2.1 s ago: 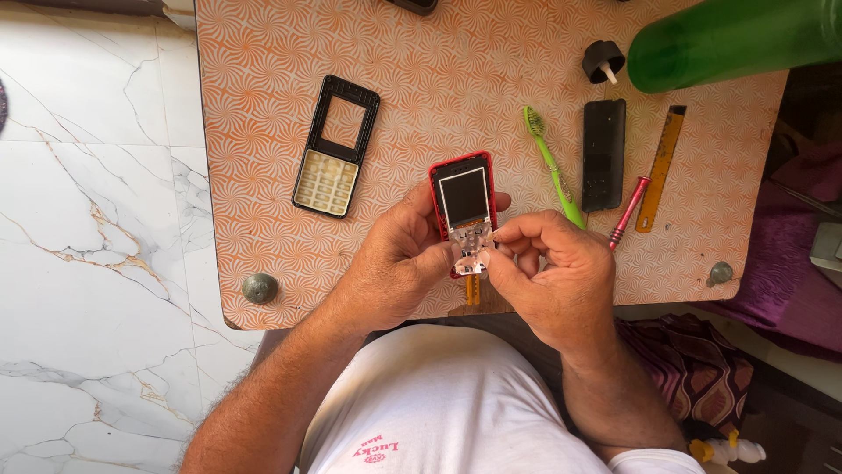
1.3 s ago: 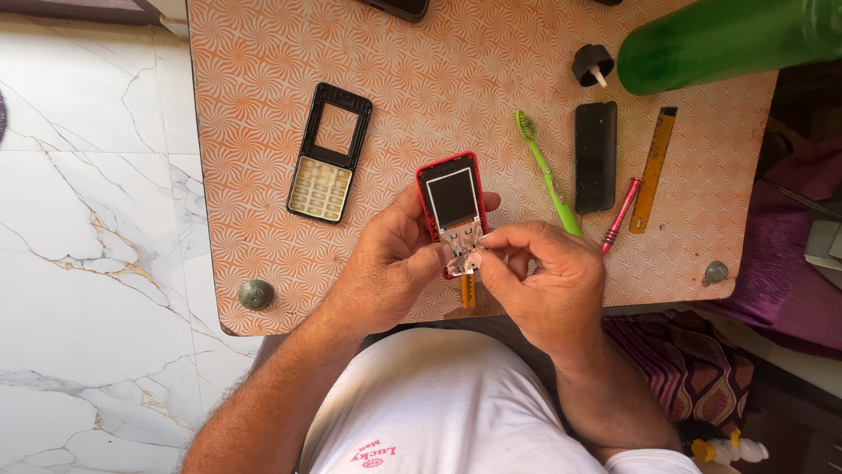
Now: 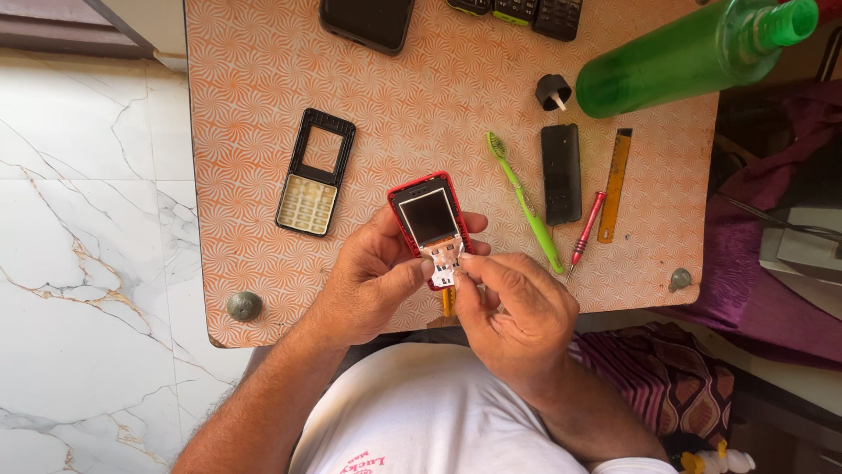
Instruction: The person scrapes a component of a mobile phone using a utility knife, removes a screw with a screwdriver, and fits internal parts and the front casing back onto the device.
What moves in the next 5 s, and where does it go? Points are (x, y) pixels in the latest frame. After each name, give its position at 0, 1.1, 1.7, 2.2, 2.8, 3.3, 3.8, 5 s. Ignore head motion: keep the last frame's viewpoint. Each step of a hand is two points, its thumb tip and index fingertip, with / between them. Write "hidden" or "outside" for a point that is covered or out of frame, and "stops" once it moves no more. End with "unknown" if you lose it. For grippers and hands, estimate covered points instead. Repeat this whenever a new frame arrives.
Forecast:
right hand: (460, 274)/(471, 257) (458, 268)/(462, 249) (460, 267)/(465, 245) (459, 266)/(467, 243) (458, 267)/(464, 244) (454, 268)/(458, 244) (460, 264)/(476, 243) (455, 250)/(451, 249)

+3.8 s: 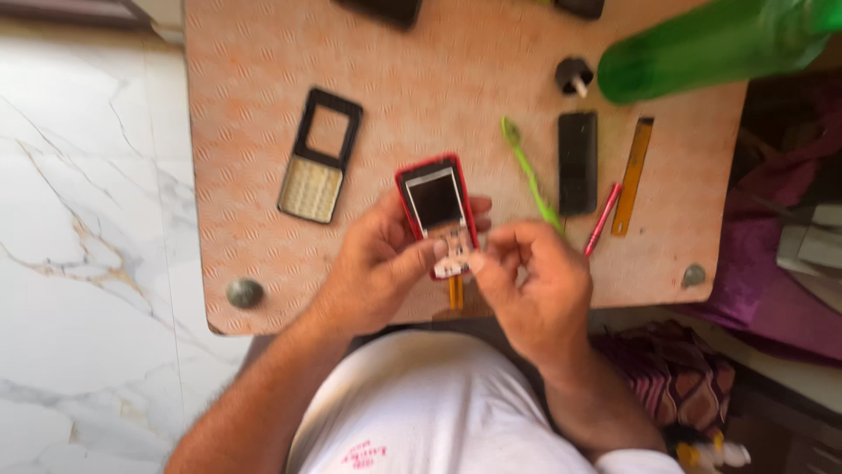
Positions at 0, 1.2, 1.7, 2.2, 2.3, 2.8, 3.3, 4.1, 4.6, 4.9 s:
red phone body: (438, 215) (438, 220) (418, 225) (335, 208) (297, 201) (218, 195) (336, 185) (346, 198) stops
black front casing with keypad: (320, 155) (320, 155) (320, 155) (320, 155) (320, 155) (338, 170) (434, 183) (468, 190) (451, 198) (429, 243)
white keypad membrane sheet: (450, 250) (448, 257) (429, 264) (357, 241) (327, 237) (259, 231) (359, 222) (363, 233) (365, 236) (368, 230)
left hand: (447, 240)/(453, 179) (442, 254)/(458, 180) (437, 266)/(448, 175) (364, 242)/(356, 147) (331, 233)/(312, 138) (263, 223)/(217, 125) (366, 211)/(350, 128) (367, 230)/(376, 141) (295, 181)/(377, 146) (282, 172)/(376, 140)
right hand: (473, 255)/(490, 234) (468, 240)/(463, 240) (452, 244)/(445, 245) (445, 238)/(441, 222) (431, 239)/(430, 218) (340, 230)/(335, 186) (415, 212)/(453, 160) (504, 189)/(459, 145) (493, 221)/(445, 162) (463, 268)/(429, 189)

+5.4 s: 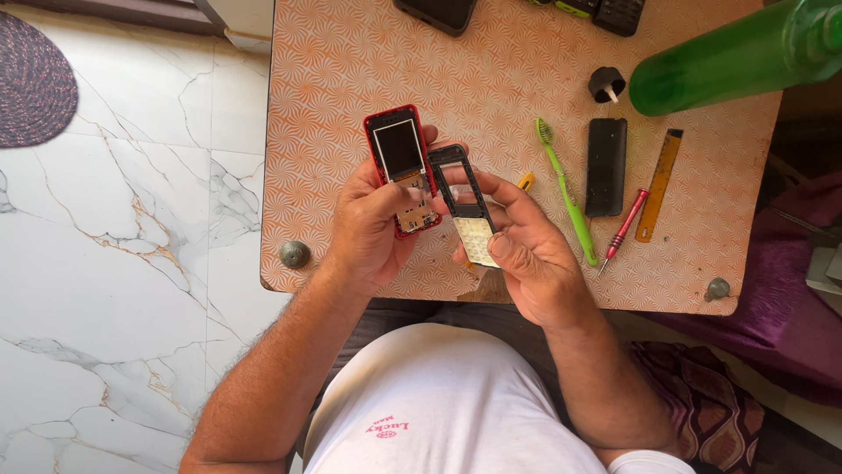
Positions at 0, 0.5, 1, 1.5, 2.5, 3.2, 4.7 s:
black front casing with keypad: (466, 207) (459, 218) (458, 220) (462, 220) (460, 170) (450, 163) (412, 162)
left hand: (415, 197)/(430, 131) (415, 196)/(433, 132) (420, 190)/(433, 131) (418, 201)/(435, 133) (357, 147)/(434, 132) (357, 142)/(430, 126) (382, 146)/(440, 123)
right hand: (500, 238)/(470, 175) (501, 248)/(473, 184) (498, 250)/(474, 187) (502, 254)/(474, 191) (486, 215)/(477, 160) (474, 194)/(461, 150) (413, 216)/(439, 150)

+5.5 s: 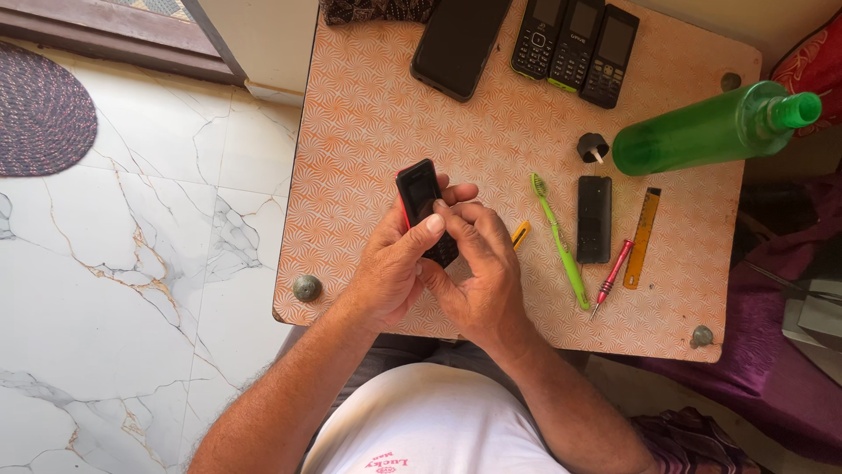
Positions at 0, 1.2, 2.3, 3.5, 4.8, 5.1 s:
red phone body: (418, 217) (414, 216) (422, 224) (429, 232) stops
black front casing with keypad: (428, 213) (421, 213) (423, 229) (430, 238) stops
left hand: (433, 218)/(445, 184) (431, 220)/(444, 180) (430, 241)/(456, 198) (441, 252)/(467, 218) (443, 248)/(464, 223) (444, 246)/(466, 220)
right hand: (410, 263)/(440, 202) (406, 283)/(432, 204) (449, 266)/(443, 242) (449, 270)/(445, 251) stops

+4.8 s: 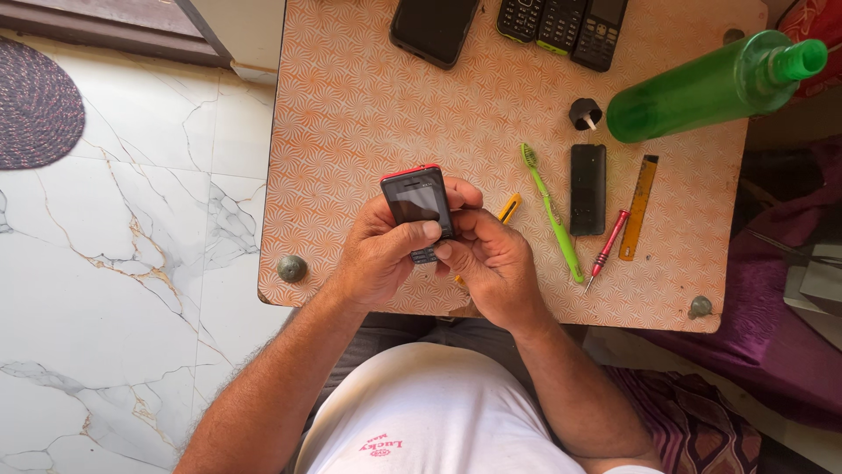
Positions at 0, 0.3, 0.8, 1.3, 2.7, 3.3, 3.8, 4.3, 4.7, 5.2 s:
black front casing with keypad: (420, 215) (421, 213) (423, 212) (422, 214) (422, 213) (421, 212) (420, 212) (420, 214) (402, 217) (401, 217)
left hand: (433, 226)/(456, 199) (434, 223)/(457, 195) (436, 223)/(459, 196) (437, 222)/(459, 197) (433, 219)/(461, 197) (433, 218)/(460, 198) (433, 218)/(460, 198) (435, 221)/(460, 200) (440, 236)/(443, 222) (440, 245)/(433, 221)

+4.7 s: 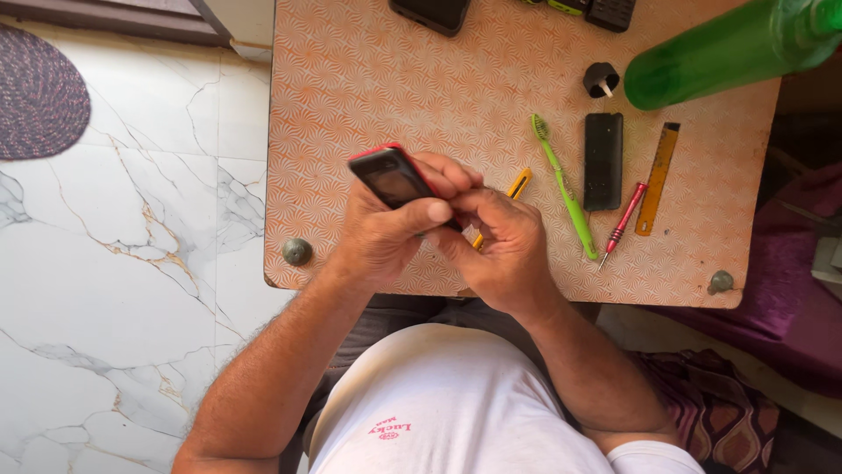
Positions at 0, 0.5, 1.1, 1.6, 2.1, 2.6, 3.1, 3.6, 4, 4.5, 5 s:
red phone body: (410, 186) (409, 185) (406, 187) (400, 199) (455, 190) (455, 196) (450, 205) (447, 190) (452, 196) (458, 180) (450, 199)
black front casing with keypad: (404, 191) (403, 191) (399, 194) (395, 206) (451, 200) (453, 204) (449, 214) (445, 199) (451, 204) (457, 190) (450, 196)
left hand: (444, 210)/(448, 195) (443, 220)/(436, 194) (454, 228)/(436, 197) (453, 232)/(430, 215) (408, 197)/(414, 153) (438, 218)/(428, 178) (450, 222)/(430, 192) (409, 190)/(407, 165) (411, 194)/(407, 173) (412, 169)/(424, 158) (431, 147)/(436, 129)
right hand: (434, 231)/(441, 207) (437, 233)/(451, 208) (438, 236)/(453, 209) (438, 238)/(452, 218) (487, 222)/(502, 202) (466, 223)/(490, 197) (457, 225)/(480, 203) (466, 239)/(492, 196) (477, 230)/(500, 202) (491, 228)/(506, 197) (489, 225)/(497, 207)

